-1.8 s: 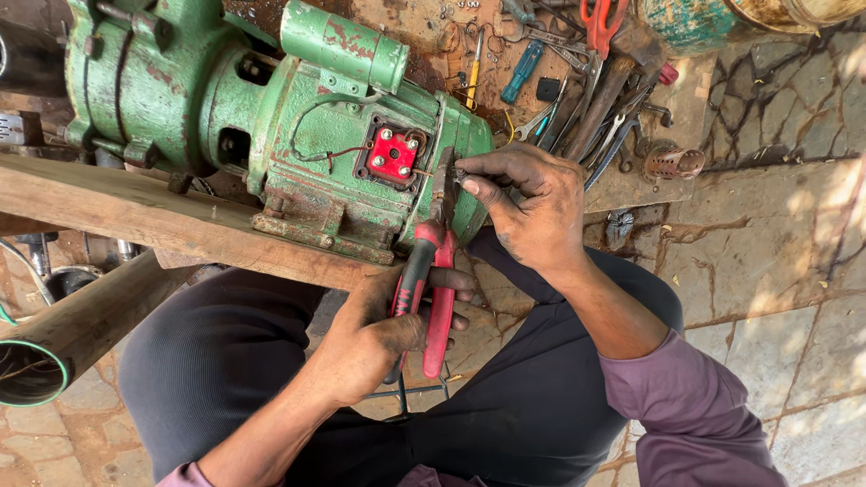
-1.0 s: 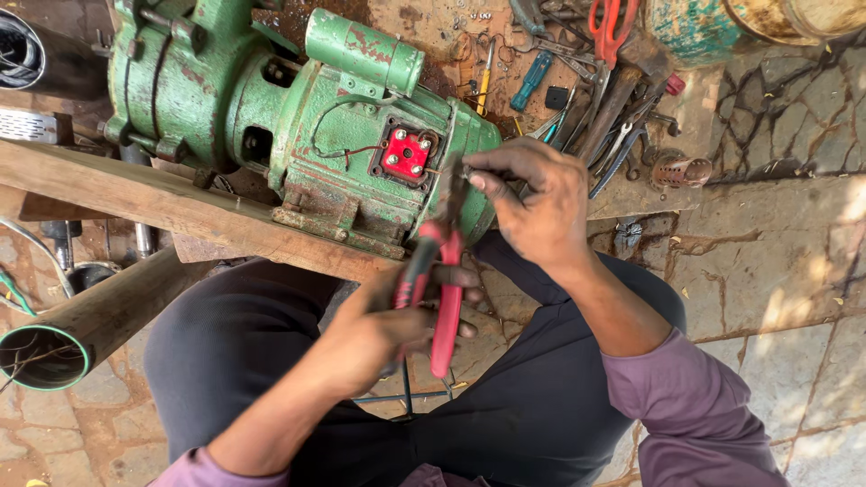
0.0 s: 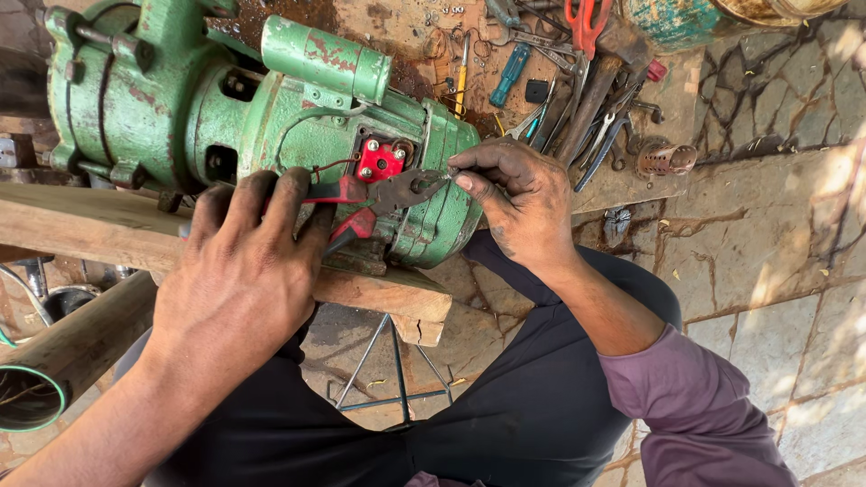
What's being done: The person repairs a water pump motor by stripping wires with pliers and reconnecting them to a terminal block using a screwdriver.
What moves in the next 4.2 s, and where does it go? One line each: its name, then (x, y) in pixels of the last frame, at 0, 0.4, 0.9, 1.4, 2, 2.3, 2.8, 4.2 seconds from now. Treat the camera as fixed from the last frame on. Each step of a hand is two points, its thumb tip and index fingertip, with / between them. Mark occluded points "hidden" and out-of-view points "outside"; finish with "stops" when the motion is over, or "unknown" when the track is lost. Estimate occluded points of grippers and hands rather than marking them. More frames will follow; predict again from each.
thin motor lead wire with metal end: (433, 173) (431, 173) (430, 175) (431, 176) (426, 185) (428, 188) stops
left hand: (301, 259)/(312, 212) (307, 271)/(323, 214) (297, 280)/(316, 218) (298, 278)/(301, 216) (277, 219)/(276, 179) (276, 217)/(280, 158) (275, 226)/(284, 162) (297, 258)/(286, 150)
right hand: (459, 180)/(457, 161) (460, 180)/(457, 162) (459, 182)/(457, 164) (459, 183)/(456, 165) (449, 197)/(448, 178) (459, 204)/(456, 187) (463, 206)/(457, 183) (461, 216)/(453, 188)

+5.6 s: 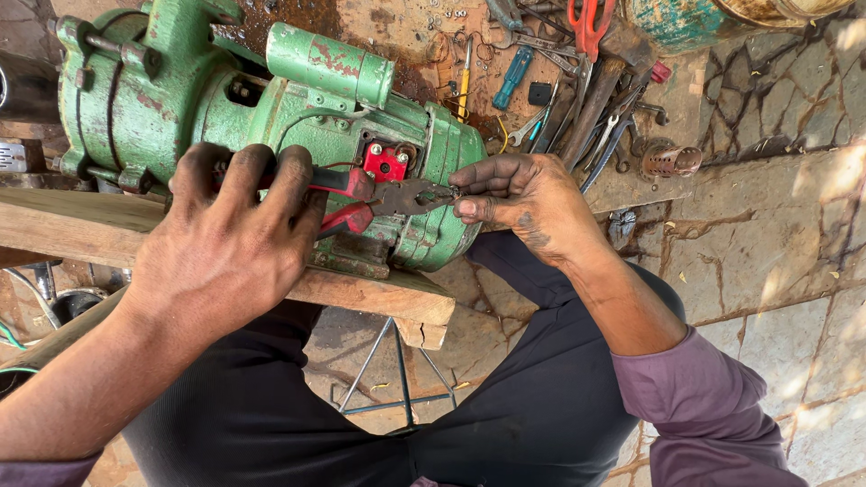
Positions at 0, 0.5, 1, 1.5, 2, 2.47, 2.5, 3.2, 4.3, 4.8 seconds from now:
red and black handled pliers: (352, 202) (346, 200) (343, 210) (342, 198) (245, 147) (380, 306) (380, 303) (398, 293) stops
left hand: (296, 228)/(294, 202) (286, 211)/(297, 193) (288, 244)/(265, 234) (280, 219)/(244, 224) (188, 197)/(171, 177) (340, 407)/(383, 355) (344, 404)/(384, 353) (376, 389)/(413, 336) (381, 363)/(394, 350) (391, 366)/(395, 352)
right hand: (466, 210)/(459, 183) (465, 207)/(450, 188) (452, 193)/(442, 176) (458, 194)/(449, 181) (468, 191)/(452, 182) (459, 200)/(451, 187) (458, 201)/(451, 188) (454, 206)/(450, 195) (463, 200)/(455, 194) (457, 214)/(453, 198)

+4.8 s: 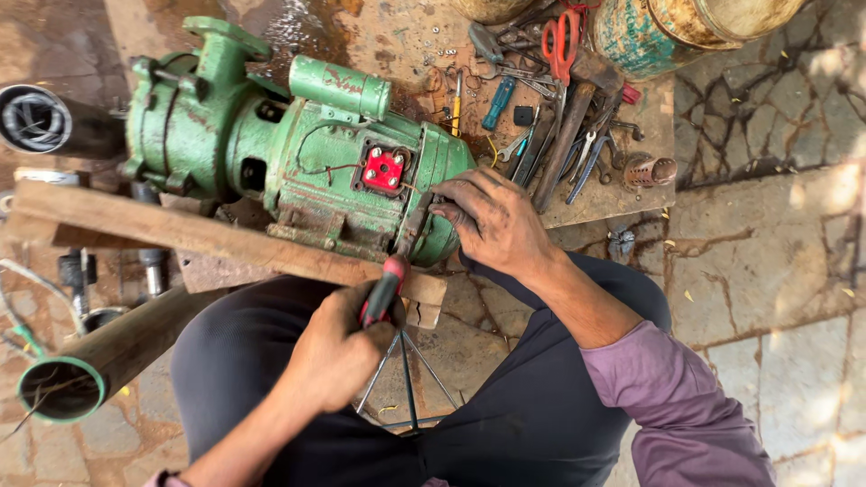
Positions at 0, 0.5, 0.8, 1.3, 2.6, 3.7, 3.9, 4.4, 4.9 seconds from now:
red and black handled pliers: (394, 271) (397, 275) (403, 280) (413, 284) (414, 301) (419, 332) (414, 329) stops
thin motor lead wire with metal end: (418, 192) (421, 195) (422, 197) (428, 197) (431, 203) (436, 217) stops
left hand: (386, 332)/(390, 323) (387, 338)/(395, 332) (390, 341)/(407, 326) (399, 347)/(425, 325) (394, 367)/(436, 338) (409, 394)/(433, 357) (403, 390)/(430, 350) (391, 382)/(424, 346) (392, 396)/(421, 365)
right hand: (444, 208)/(441, 195) (448, 209)/(442, 195) (462, 215)/(446, 204) (454, 206)/(448, 197) (462, 209)/(455, 201) (455, 223)/(450, 201) (454, 221)/(449, 203) (450, 202)/(456, 214) (450, 210)/(448, 207)

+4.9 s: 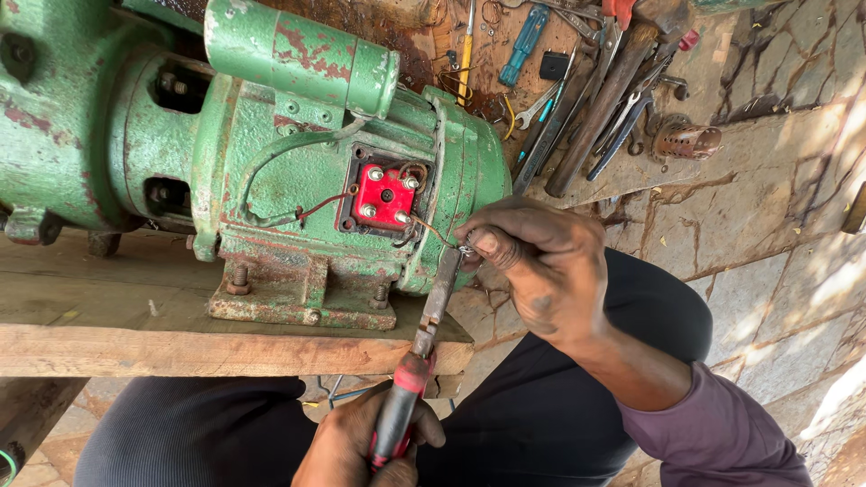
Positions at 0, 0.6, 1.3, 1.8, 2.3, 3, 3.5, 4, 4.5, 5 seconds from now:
red and black handled pliers: (411, 375) (413, 370) (414, 373) (427, 382) (420, 380) (415, 375) (415, 366) (421, 376) (408, 369) (388, 372)
thin motor lead wire with metal end: (437, 233) (440, 230) (440, 228) (440, 229) (441, 231) (439, 231) (439, 223) (437, 226) (437, 229) (446, 212)
left hand: (398, 467)/(428, 419) (388, 478)/(411, 398) (387, 479)/(435, 386) outside/(458, 453) outside/(449, 461) outside/(436, 462) outside/(444, 448) outside/(453, 400) (384, 486)/(426, 466) (377, 479)/(419, 443)
right hand: (476, 241)/(469, 231) (477, 232)/(471, 220) (479, 237)/(467, 224) (480, 246)/(469, 229) (476, 247)/(464, 230) (471, 249)/(458, 235) (469, 234)/(456, 210) (466, 241)/(455, 219) (461, 241)/(452, 224) (492, 193)/(474, 182)

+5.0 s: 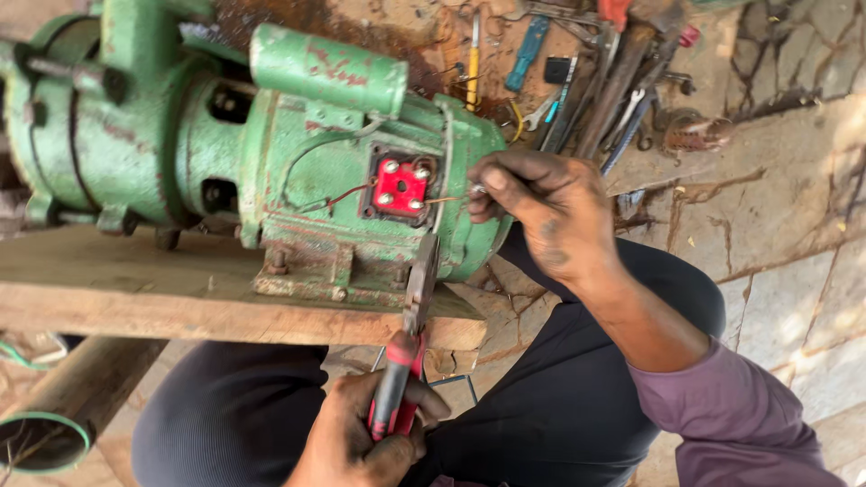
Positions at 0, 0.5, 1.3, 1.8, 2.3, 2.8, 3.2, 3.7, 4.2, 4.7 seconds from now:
red and black handled pliers: (405, 352) (421, 352) (560, 282) (551, 203) (514, 187) (523, 177) (530, 174) (610, 144) (568, 222) (593, 174)
thin motor lead wire with metal end: (449, 199) (441, 205) (454, 212) (457, 202) (454, 216) (452, 219) (454, 214) (454, 201) (455, 193) (447, 188)
left hand: (394, 447)/(433, 418) (409, 465)/(444, 355) (500, 370)/(481, 322) (442, 222)/(448, 203) (443, 233)/(457, 211) (443, 234)/(454, 214) (444, 228)/(451, 214) (448, 211)/(447, 199) (443, 201)/(447, 191) (444, 201)/(442, 188)
right hand: (493, 182)/(477, 173) (483, 217)/(465, 193) (602, 233)/(542, 239) (532, 228)/(532, 187) (490, 209)/(491, 189) (491, 231)/(503, 180) (493, 229)/(509, 178) (556, 221)/(574, 160) (566, 276)/(558, 235) (647, 207)/(622, 175)

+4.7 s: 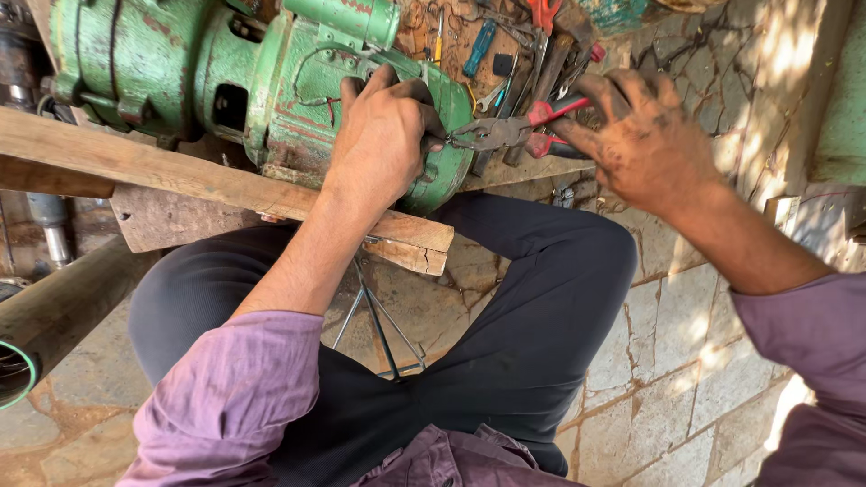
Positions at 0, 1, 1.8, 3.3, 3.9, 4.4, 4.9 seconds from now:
red and black handled pliers: (544, 130) (546, 132) (531, 119) (654, 187) (492, 84) (479, 83) (479, 83)
blue-handled screwdriver: (479, 47) (479, 47) (479, 47) (479, 47) (496, 37) (504, 28) (504, 28)
left hand: (433, 146)/(432, 137) (435, 143)/(431, 137) (429, 146)/(432, 139) (425, 138)/(431, 133) (438, 137)/(442, 126) stops
right hand: (585, 152)/(564, 128) (590, 163)/(577, 140) (570, 124)/(569, 110) (623, 220)/(628, 195) (487, 102)/(508, 85) (458, 135)/(453, 122) (471, 129)/(458, 131)

